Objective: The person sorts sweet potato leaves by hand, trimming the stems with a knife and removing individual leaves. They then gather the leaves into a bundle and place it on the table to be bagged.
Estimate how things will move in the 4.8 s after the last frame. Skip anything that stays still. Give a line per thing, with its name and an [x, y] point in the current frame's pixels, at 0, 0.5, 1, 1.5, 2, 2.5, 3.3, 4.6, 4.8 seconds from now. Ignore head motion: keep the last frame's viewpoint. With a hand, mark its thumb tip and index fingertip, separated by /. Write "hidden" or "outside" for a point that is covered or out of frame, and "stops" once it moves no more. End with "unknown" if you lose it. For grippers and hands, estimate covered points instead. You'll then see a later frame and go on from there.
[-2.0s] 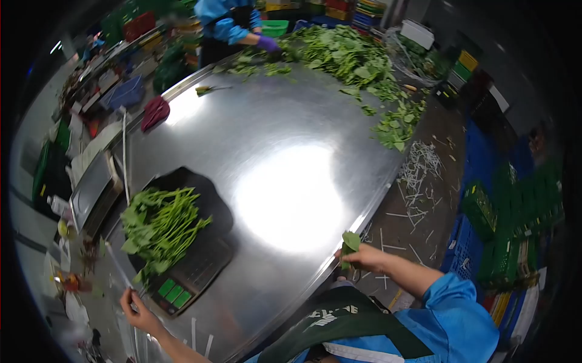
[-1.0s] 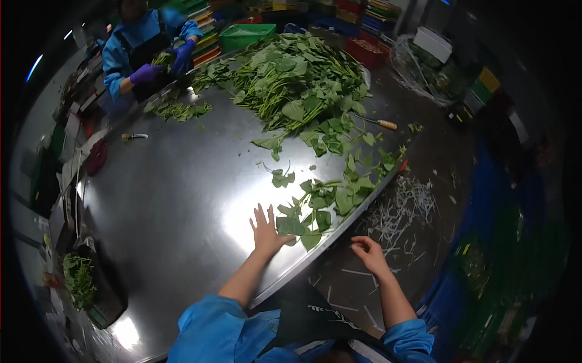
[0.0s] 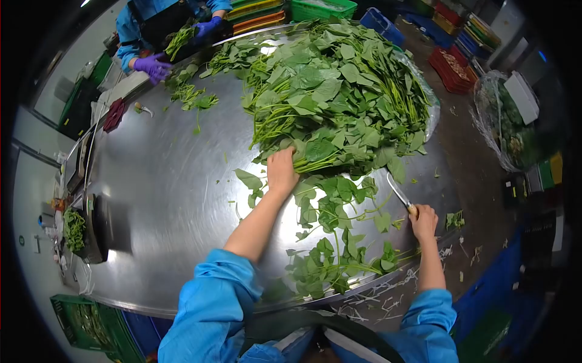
knife with wooden handle: [405, 200] [406, 211] [406, 211] [406, 211] [406, 211] [407, 209] [287, 261] [348, 237] [348, 237]
bunch of sweet potato leaves: [318, 156] [348, 193] [348, 218] [242, 263] [262, 286] [247, 300] [242, 308] [261, 285] [247, 291]
left hand: [296, 169]/[293, 150] [326, 207]/[318, 189] [328, 249]/[324, 224] [275, 307]/[300, 303] [284, 286]/[292, 280] [260, 277]/[263, 246] [267, 294]/[278, 273] [243, 305]/[204, 244] [247, 318]/[240, 266]
right hand: [410, 220]/[418, 206] [347, 196]/[339, 190] [336, 234]/[335, 224] [272, 310]/[273, 292] [299, 294]/[289, 298] [404, 223]/[409, 215] [296, 274]/[296, 263] [256, 289]/[253, 262] [246, 290]/[246, 273]

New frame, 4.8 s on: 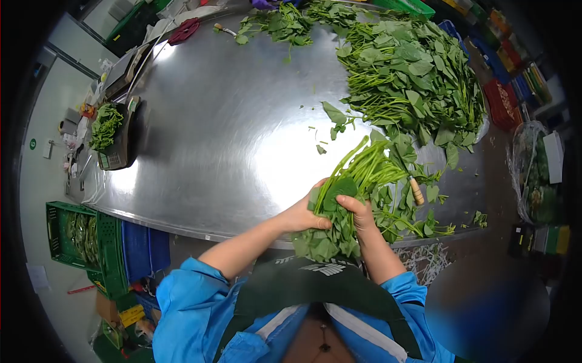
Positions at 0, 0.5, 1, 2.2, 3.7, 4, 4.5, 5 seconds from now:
bunch of sweet potato leaves: [346, 195] [335, 178] [283, 174] [296, 187] [267, 184] [272, 188] [270, 194] [291, 199]
left hand: [331, 229]/[332, 175] [325, 224]/[323, 179] [269, 186]/[261, 175] [279, 199]/[293, 169] [253, 182]/[262, 185] [266, 194]/[274, 200] [265, 203]/[267, 201] [283, 218]/[300, 226]
right hand: [341, 196]/[340, 182] [317, 196]/[319, 175] [368, 199]/[371, 190] [367, 175]/[365, 165] [425, 165]/[419, 162] [370, 192]/[366, 170] [423, 167]/[424, 157] [321, 201]/[309, 192]

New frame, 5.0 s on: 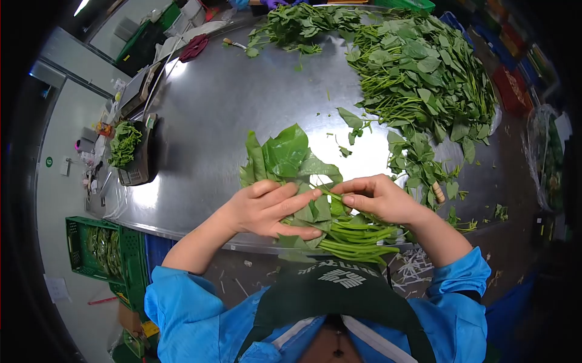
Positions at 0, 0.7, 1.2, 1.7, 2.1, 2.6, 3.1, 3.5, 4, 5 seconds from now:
bunch of sweet potato leaves: [314, 204] [318, 204] [320, 198] [309, 184] [312, 193] [316, 197] [316, 196] [309, 191] [319, 182] [313, 192]
left hand: [308, 222]/[324, 229] [318, 216]/[342, 227] [303, 207]/[308, 182] [289, 195]/[287, 177] [292, 207]/[296, 181] [302, 207]/[299, 185] [281, 212]/[284, 179] [284, 208]/[287, 170] [298, 204]/[292, 158] [287, 208]/[291, 168]
right hand: [343, 204]/[331, 196] [359, 212]/[339, 194] [346, 220]/[346, 182] [404, 178]/[406, 158] [387, 176]/[387, 169] [330, 207]/[323, 189] [371, 196]/[373, 179] [384, 183]/[383, 176] [332, 215]/[333, 192] [375, 202]/[368, 186]

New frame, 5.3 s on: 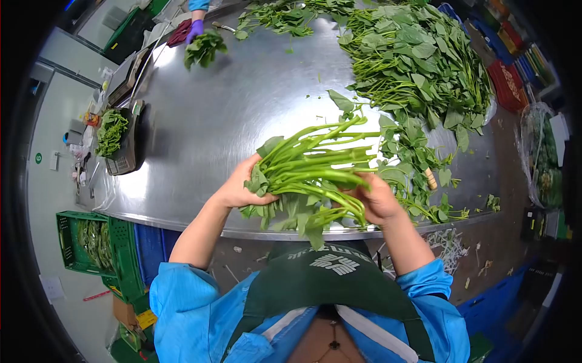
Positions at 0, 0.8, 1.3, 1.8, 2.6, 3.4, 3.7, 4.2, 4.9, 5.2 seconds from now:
bunch of sweet potato leaves: [305, 174] [293, 188] [320, 185] [314, 188] [316, 197] [320, 191] [327, 183] [364, 164] [318, 183] [306, 175]
left hand: [277, 195]/[281, 147] [261, 184]/[293, 161] [261, 188]/[261, 169] [309, 212]/[314, 206] [303, 212]/[316, 214] [306, 214]/[311, 209] [319, 225]/[319, 211] [247, 180]/[254, 180] [331, 214]/[337, 204] [324, 205]/[327, 193]
right hand: [364, 178]/[337, 172] [380, 196]/[382, 134] [322, 208]/[313, 205] [330, 213]/[317, 214] [335, 222]/[329, 221] [332, 224]/[335, 214] [321, 214]/[326, 206] [340, 207]/[349, 199] [324, 223]/[322, 221] [338, 212]/[334, 209]

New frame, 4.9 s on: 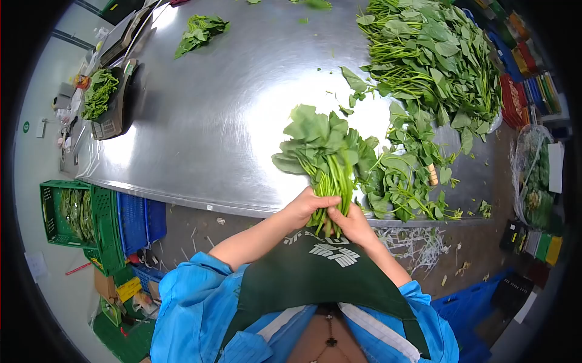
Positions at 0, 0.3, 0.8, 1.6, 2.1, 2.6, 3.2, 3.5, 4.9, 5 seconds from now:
bunch of sweet potato leaves: [326, 163] [314, 154] [317, 159] [292, 157] [294, 156] [223, 145] [262, 157] [273, 153] [350, 157] [353, 157]
left hand: [338, 199]/[343, 188] [332, 188]/[334, 175] [324, 198]/[328, 184] [310, 192]/[315, 184] [309, 200]/[312, 185] [235, 166]/[241, 159] [299, 179]/[299, 169] [306, 186]/[308, 176] [314, 202]/[316, 194] [316, 197]/[318, 187]
right hand: [329, 207]/[325, 205] [345, 197]/[339, 193] [324, 205]/[328, 196] [322, 204]/[325, 195] [325, 179]/[321, 178] [409, 166]/[420, 156] [343, 176]/[344, 172] [321, 197]/[320, 187] [332, 190]/[332, 173] [340, 188]/[337, 172]

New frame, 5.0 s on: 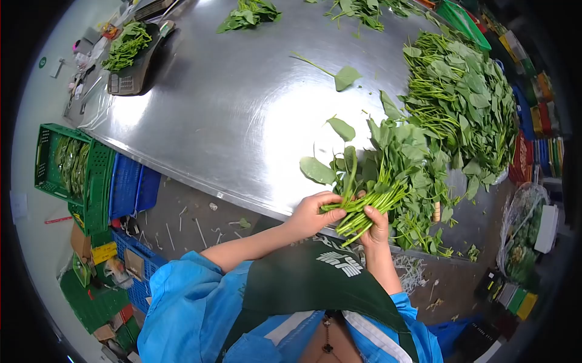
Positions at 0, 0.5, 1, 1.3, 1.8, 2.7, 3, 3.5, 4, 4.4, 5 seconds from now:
knife with wooden handle: [437, 209] [437, 209] [437, 209] [437, 209] [437, 209] [437, 209] [437, 209] [437, 209] [451, 206] [475, 220] [475, 220]
bunch of sweet potato leaves: [380, 181] [410, 198] [403, 183] [357, 151] [256, 97] [156, 128] stops
single leaf with long stalk: [343, 77] [343, 77] [343, 77] [343, 77] [343, 77] [343, 77] [343, 77] [385, 131] hidden hidden hidden
heap of loose leaf scraps: [418, 216] [418, 216] [418, 216] [418, 216] [418, 216] [362, 189] [405, 192] [407, 195] [420, 197] [471, 213] [458, 202]
left hand: [341, 212]/[343, 202] [363, 226]/[366, 221] [376, 235]/[377, 188] [331, 207]/[322, 177] [229, 158]/[219, 134] [220, 147]/[212, 123] [285, 118]/[274, 84] [365, 115]/[365, 94] [380, 220]/[402, 191] [459, 207]/[468, 189] [454, 202]/[452, 189]
right hand: [366, 209]/[365, 192] [405, 237]/[407, 205] [388, 216]/[394, 189] [318, 191]/[328, 174] [219, 167]/[229, 133] [297, 180]/[303, 161] [369, 180]/[381, 172] [410, 232]/[413, 229] [445, 212]/[450, 206] [519, 171]/[520, 173] [501, 163]/[501, 159]

